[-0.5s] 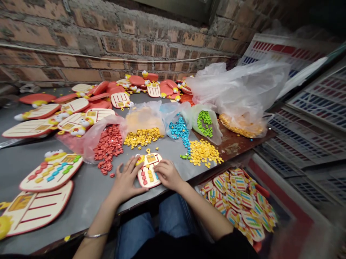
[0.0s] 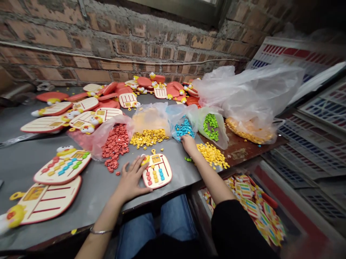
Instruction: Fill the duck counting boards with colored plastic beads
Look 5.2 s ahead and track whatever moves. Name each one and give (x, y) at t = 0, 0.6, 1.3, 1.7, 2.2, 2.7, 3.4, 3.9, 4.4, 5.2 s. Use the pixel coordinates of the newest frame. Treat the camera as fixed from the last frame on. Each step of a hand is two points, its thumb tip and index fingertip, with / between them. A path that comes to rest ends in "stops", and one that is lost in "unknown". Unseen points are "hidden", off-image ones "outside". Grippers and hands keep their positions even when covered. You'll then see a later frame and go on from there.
green plastic bead: hidden hidden hidden hidden hidden hidden hidden (169, 156) (165, 164) (165, 164)
right hand: (183, 140)/(180, 141) (163, 157)/(161, 160) (160, 167)/(160, 170) (184, 158)/(181, 157) (164, 156)/(163, 157) (170, 158)/(166, 160) (182, 158)/(180, 156) (170, 157)/(169, 158) (187, 162)/(185, 160) (166, 154)/(162, 154)

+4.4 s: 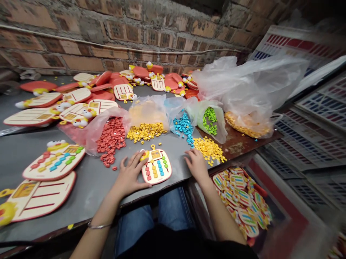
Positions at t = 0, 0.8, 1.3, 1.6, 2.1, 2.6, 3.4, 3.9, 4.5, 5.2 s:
duck counting board: (156, 167) (156, 168) (155, 167) (155, 167) (155, 167) (155, 167) (155, 167) (155, 167) (156, 166) (196, 186)
left hand: (151, 184)/(149, 160) (151, 183)/(149, 160) (151, 184)/(148, 159) (150, 183)/(148, 160) (150, 183)/(148, 159) (151, 182)/(148, 160) (152, 185)/(149, 160) (152, 186)/(149, 159) (148, 182)/(144, 156) (143, 173)/(143, 161)
right hand: (185, 157)/(183, 154) (164, 148)/(160, 149) (170, 153)/(165, 156) (190, 150)/(187, 149) (195, 160)/(191, 161) (192, 159)/(191, 160) (160, 152)/(161, 154) (161, 154)/(159, 150) (164, 154)/(163, 149) (217, 190)/(213, 181)

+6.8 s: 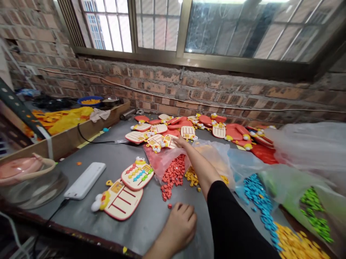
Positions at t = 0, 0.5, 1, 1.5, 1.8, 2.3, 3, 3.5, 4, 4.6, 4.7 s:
duck counting board: (170, 141) (190, 142) (215, 249) (206, 253) (207, 253) (202, 241) (201, 232) (202, 234) (203, 236) (207, 238) (207, 239)
red plastic bead: hidden hidden hidden hidden hidden hidden hidden (204, 212) (194, 235) (203, 255) (203, 255)
left hand: (194, 227)/(195, 220) (189, 217)/(191, 214) (186, 211)/(188, 208) (191, 217)/(187, 216) (194, 222)/(188, 218) (191, 219)/(185, 214) (200, 256)/(196, 215) (201, 256)/(198, 214) (202, 254)/(198, 213) outside/(202, 215) outside/(203, 216)
right hand: (173, 139)/(176, 134) (196, 146)/(198, 141) (235, 247)/(232, 244) (181, 186)/(177, 181) (187, 187)/(181, 187) (212, 202)/(208, 197) (204, 209)/(203, 211) (208, 222)/(207, 212) (197, 246)/(197, 233) (190, 202)/(182, 199) (191, 201)/(184, 198)

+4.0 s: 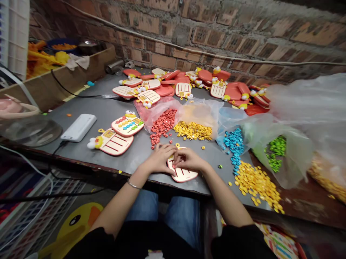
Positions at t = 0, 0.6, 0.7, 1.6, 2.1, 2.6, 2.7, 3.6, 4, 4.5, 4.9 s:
red plastic bead: (175, 165) (178, 174) stops
red plastic bead: hidden hidden hidden (190, 149) (191, 153) (192, 159) (184, 160) (189, 158) (187, 159) (180, 159) (179, 161)
left hand: (178, 174)/(180, 152) (179, 180)/(183, 154) (179, 179)/(184, 155) (176, 156)/(176, 147) (177, 154)/(174, 148) (177, 153)/(173, 150) (177, 153)/(173, 149) (172, 159)/(173, 151) stops
right hand: (174, 169)/(176, 163) (175, 145)/(169, 144) (175, 145)/(170, 143) (191, 149)/(191, 149) (192, 156)/(192, 157) (188, 163)/(189, 161) (184, 163)/(185, 162) (188, 159)/(188, 159) (183, 162)/(187, 159) (176, 158)/(183, 158) (175, 161)/(180, 159)

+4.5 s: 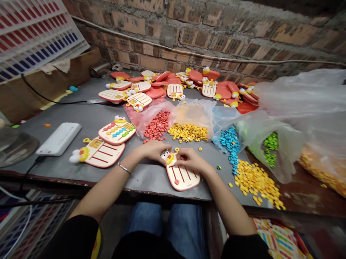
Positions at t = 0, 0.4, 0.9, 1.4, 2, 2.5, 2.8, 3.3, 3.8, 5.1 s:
red plastic bead: (177, 164) (175, 166) (169, 163) (169, 172) (175, 175) stops
red plastic bead: hidden hidden hidden hidden hidden (178, 145) (186, 147) (187, 154) (184, 161) (175, 171)
left hand: (168, 165)/(168, 155) (166, 164)/(168, 155) (166, 164)/(167, 154) (165, 155)/(166, 147) (165, 140)/(166, 142) (176, 146)/(176, 145) (178, 155)/(179, 147) (169, 162)/(171, 154) (168, 163)/(169, 154) (152, 146)/(153, 149)
right hand: (173, 164)/(180, 163) (172, 167)/(178, 164) (168, 172)/(172, 165) (173, 175)/(172, 168) (177, 152)/(177, 152) (180, 148)/(179, 144) (183, 148)/(183, 146) (186, 155)/(184, 155) (183, 163)/(182, 162) (177, 153)/(177, 153)

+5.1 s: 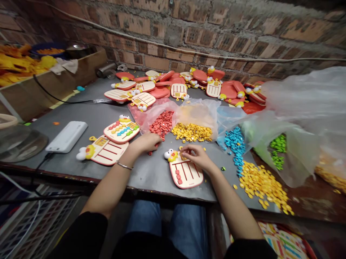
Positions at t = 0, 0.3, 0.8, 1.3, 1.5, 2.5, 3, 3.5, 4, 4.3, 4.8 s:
duck counting board: (185, 170) (185, 170) (186, 170) (185, 169) (185, 169) (184, 163) stops
red plastic bead: hidden hidden (190, 143) (191, 146) (190, 146) (189, 149) (190, 156) (176, 163) stops
left hand: (156, 146)/(156, 148) (171, 144)/(170, 143) (180, 159)/(181, 148) (173, 162)/(176, 154) (172, 162)/(177, 153) (172, 156)/(176, 149) (172, 154)/(174, 149) (172, 155)/(175, 150) (173, 155)/(181, 147) (173, 155)/(182, 149) (171, 155)/(180, 150)
right hand: (181, 153)/(180, 153) (183, 149)/(181, 147) (189, 147)/(189, 146) (192, 149)/(190, 147) (195, 146)/(190, 144) (189, 149)/(189, 150) (190, 157)/(184, 149) (177, 163)/(174, 158) (199, 147)/(197, 148) (191, 147)/(188, 147) (193, 150)/(187, 146)

